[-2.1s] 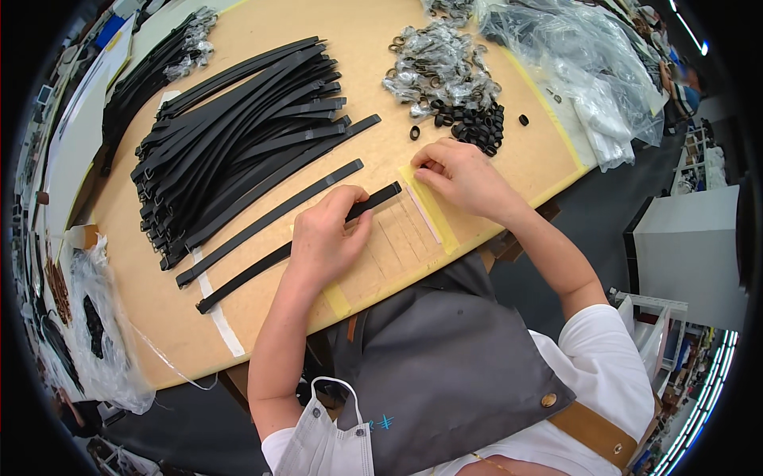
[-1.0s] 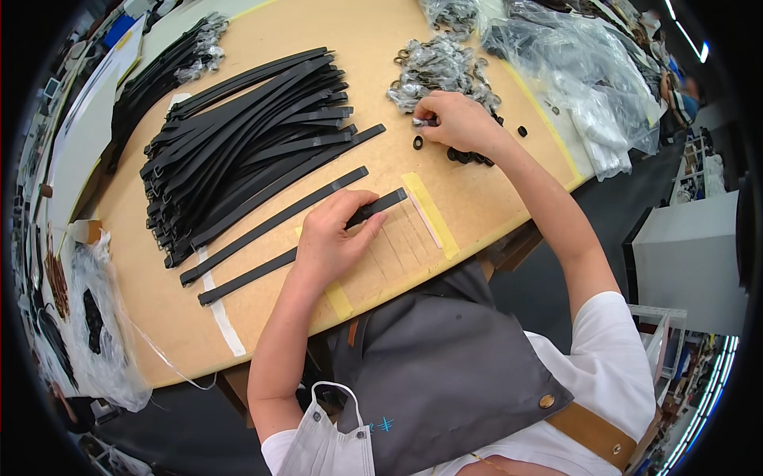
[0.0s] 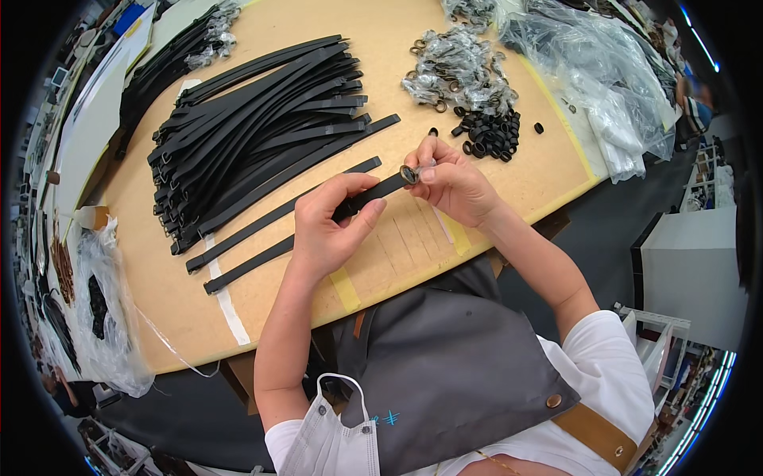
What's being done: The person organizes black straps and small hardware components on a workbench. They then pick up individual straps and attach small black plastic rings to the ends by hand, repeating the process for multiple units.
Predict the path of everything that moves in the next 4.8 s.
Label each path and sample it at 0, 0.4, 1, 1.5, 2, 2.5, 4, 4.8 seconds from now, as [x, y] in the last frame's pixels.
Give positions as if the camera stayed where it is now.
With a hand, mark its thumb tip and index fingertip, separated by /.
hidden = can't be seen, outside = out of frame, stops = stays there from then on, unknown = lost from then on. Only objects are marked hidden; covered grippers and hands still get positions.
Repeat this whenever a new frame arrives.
black strap with buckle: [306, 237] [302, 236] [298, 233] [303, 239] [303, 242] [301, 244] [312, 246] [320, 247]
small black plastic ring: [347, 208] [340, 213] [347, 218] [353, 221] [353, 221] [355, 223] hidden [369, 226]
small black plastic ring: [433, 132] [433, 132] [433, 132] [433, 132] [433, 132] [433, 132] [433, 132] [390, 143]
plastic-wrapped metal swivel clasp: [416, 174] [385, 190] [393, 205] [406, 207] [419, 209] [420, 211] hidden [432, 211]
left hand: [379, 205]/[370, 184] [373, 207]/[364, 189] [373, 216]/[374, 199] [377, 217]/[368, 201] [374, 219]/[367, 206] [377, 219]/[368, 204] [368, 229]/[376, 199] [346, 186]/[338, 173]
right hand: [423, 176]/[428, 165] [398, 183]/[383, 177] [389, 208]/[380, 206] [383, 204]/[387, 210] [381, 203]/[391, 210] [381, 206]/[390, 211] [379, 221]/[382, 227] [395, 148]/[389, 142]

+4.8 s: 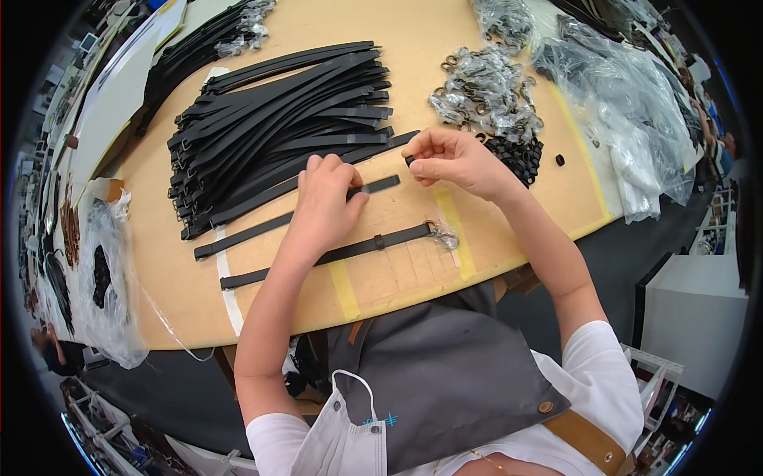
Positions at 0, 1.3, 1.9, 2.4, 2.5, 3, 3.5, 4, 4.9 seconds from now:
black strap with buckle: [297, 215] [312, 213] [319, 218] [309, 213] [309, 214] [316, 214] [320, 218] [318, 231] [321, 234]
small black plastic ring: [410, 161] [394, 184] [362, 197] [345, 191] [345, 191] [353, 198] hidden hidden hidden
plastic-wrapped metal swivel clasp: hidden hidden [454, 123] [433, 149] [432, 148] [422, 182] [408, 202] [407, 213] hidden
left hand: [361, 198]/[355, 184] [380, 204]/[377, 184] [377, 203]/[384, 183] [376, 188]/[368, 171] [376, 189]/[368, 172] [384, 203]/[379, 185] [394, 215]/[391, 200] [399, 223]/[398, 205] [396, 226]/[393, 210]
right hand: [414, 167]/[409, 159] [403, 189]/[392, 177] [449, 131]/[452, 111] [435, 153]/[435, 141] [433, 152]/[432, 142] [424, 171]/[412, 168] [419, 196]/[406, 190] [403, 212]/[405, 219] [407, 214]/[412, 220]

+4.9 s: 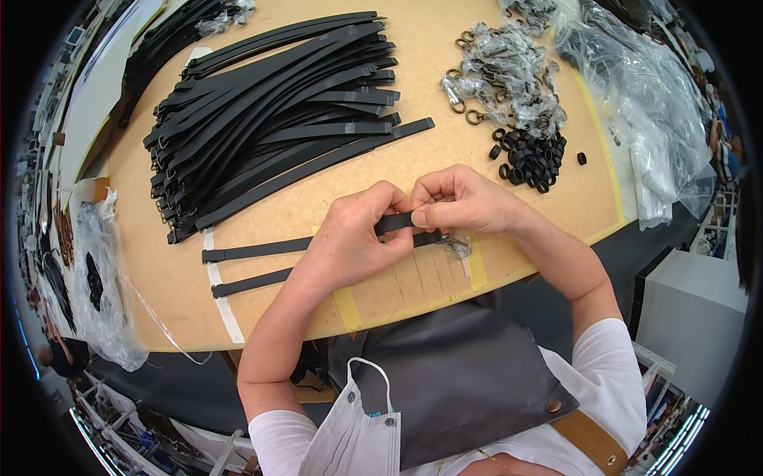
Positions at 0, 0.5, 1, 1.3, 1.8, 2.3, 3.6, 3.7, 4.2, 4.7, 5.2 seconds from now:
black strap with buckle: [317, 243] [317, 243] [317, 241] [317, 241] [328, 245] [325, 239] [324, 268] stops
black strap with buckle: [312, 167] [312, 167] [312, 167] [312, 167] [312, 167] [312, 167] [314, 213] [313, 223] [319, 228] [317, 224] [303, 222]
small black plastic ring: hidden hidden hidden hidden hidden hidden hidden hidden [495, 176] [494, 172] [430, 162]
plastic-wrapped metal swivel clasp: hidden hidden hidden hidden [445, 202] [440, 198] [453, 219] stops
left hand: [402, 230]/[400, 213] [404, 230]/[401, 214] [407, 231]/[404, 214] [407, 227]/[405, 209] [411, 229]/[406, 211] [398, 226]/[395, 209] [390, 207]/[385, 184] [391, 209]/[387, 185] [394, 208]/[391, 181] [393, 203]/[389, 180] [377, 190]/[371, 168]
right hand: [415, 220]/[421, 225] [414, 220]/[419, 226] [412, 219]/[419, 229] [409, 218]/[422, 233] [417, 219]/[445, 223] [423, 206]/[431, 221] [476, 125]/[475, 126] [504, 117]/[506, 118] [494, 124]/[494, 119] [499, 176]/[498, 166] [452, 167]/[443, 149]

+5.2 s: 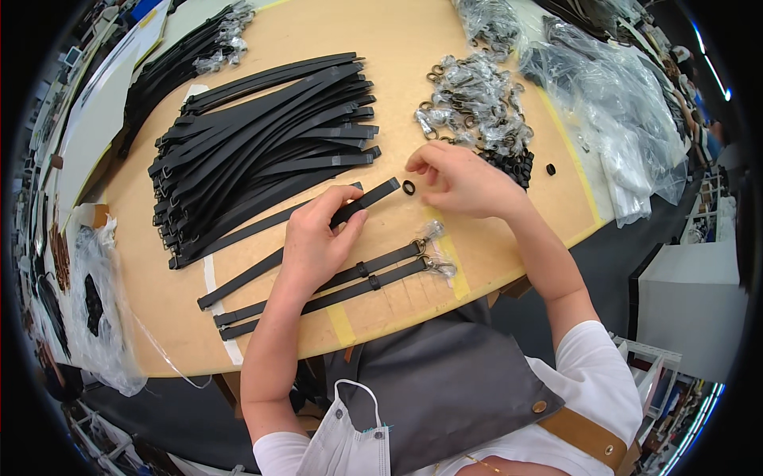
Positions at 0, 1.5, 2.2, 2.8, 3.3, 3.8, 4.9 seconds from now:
small black plastic ring: [409, 187] [401, 192] [392, 183] [367, 199] [343, 214] [332, 222] hidden
plastic-wrapped metal swivel clasp: [454, 137] [454, 137] [454, 137] [444, 139] [435, 140] [403, 195] [401, 228]
left hand: [362, 214]/[356, 194] [365, 220]/[364, 201] [360, 215]/[355, 198] [383, 227]/[378, 196] [366, 215]/[361, 192] [362, 220]/[356, 201] [383, 245]/[385, 231]
right hand: [428, 189]/[419, 174] [404, 187]/[392, 181] [399, 179]/[396, 179] [410, 177]/[413, 171] [438, 154]/[437, 142] [412, 194]/[398, 181] [394, 239]/[388, 236]

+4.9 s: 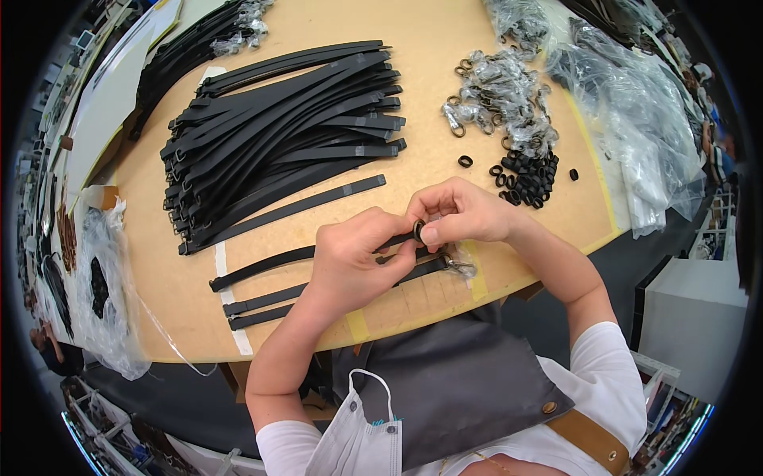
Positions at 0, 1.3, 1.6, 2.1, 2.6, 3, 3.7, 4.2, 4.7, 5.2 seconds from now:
black strap with buckle: [280, 213] [280, 213] [280, 213] [280, 213] [280, 213] [280, 213] [288, 220] [314, 225] stops
small black plastic ring: [465, 161] [465, 161] [465, 161] [465, 161] [465, 161] [465, 161] [436, 168] [423, 184] [420, 190] [419, 198]
plastic-wrapped metal swivel clasp: [426, 226] hidden hidden hidden [440, 223] [433, 227] [456, 233] stops
left hand: [405, 242]/[409, 228] [401, 239]/[395, 228] [403, 241]/[400, 226] [405, 251]/[409, 210] [418, 252]/[398, 259] [412, 250]/[397, 266] [346, 209]/[340, 198] [380, 215]/[372, 195] [379, 214]/[374, 197] [378, 219]/[375, 202]
right hand: [418, 237]/[411, 233] [408, 233]/[419, 237] [409, 235]/[416, 237] [409, 240]/[419, 244] [424, 250]/[425, 247] [421, 250]/[417, 242] [443, 166]/[429, 160] [434, 191]/[416, 173] [432, 200]/[415, 180] [429, 205]/[412, 187]

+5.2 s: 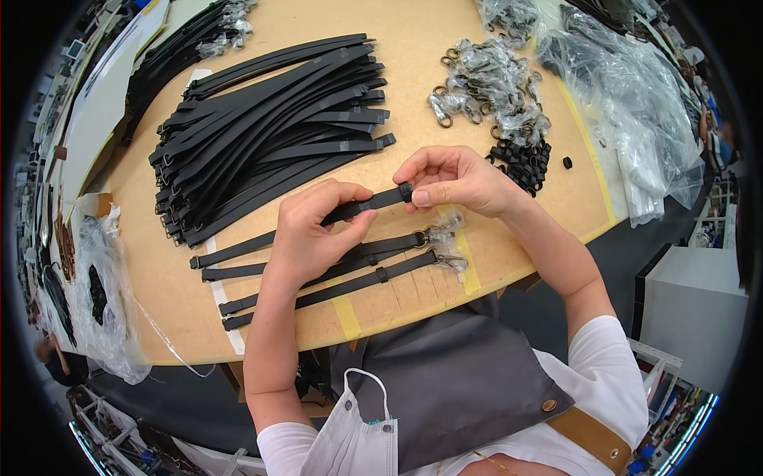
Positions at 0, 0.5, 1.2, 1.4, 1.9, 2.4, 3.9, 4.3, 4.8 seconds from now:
black strap with buckle: [302, 226] [301, 227] [304, 228] [311, 231] [303, 234] [300, 232] [305, 242] [303, 246] [304, 254]
small black plastic ring: [405, 192] [406, 195] [394, 205] [385, 207] [364, 213] [343, 209] hidden hidden hidden
plastic-wrapped metal swivel clasp: [440, 112] [440, 112] [440, 112] [440, 112] [433, 146] [432, 170] [400, 213] [409, 221] hidden
left hand: [365, 214]/[360, 197] [367, 215]/[364, 199] [383, 223]/[380, 194] [393, 230]/[390, 201] [374, 220]/[372, 202] [370, 212]/[367, 189] [386, 231]/[384, 213] [389, 239]/[394, 222] [389, 237]/[381, 220]
right hand: [415, 198]/[398, 181] [416, 202]/[397, 183] [405, 209]/[387, 190] [406, 188]/[392, 176] [449, 134]/[438, 129] [433, 173]/[432, 162] [418, 207]/[401, 200] [398, 232]/[396, 230] [398, 225]/[404, 230]

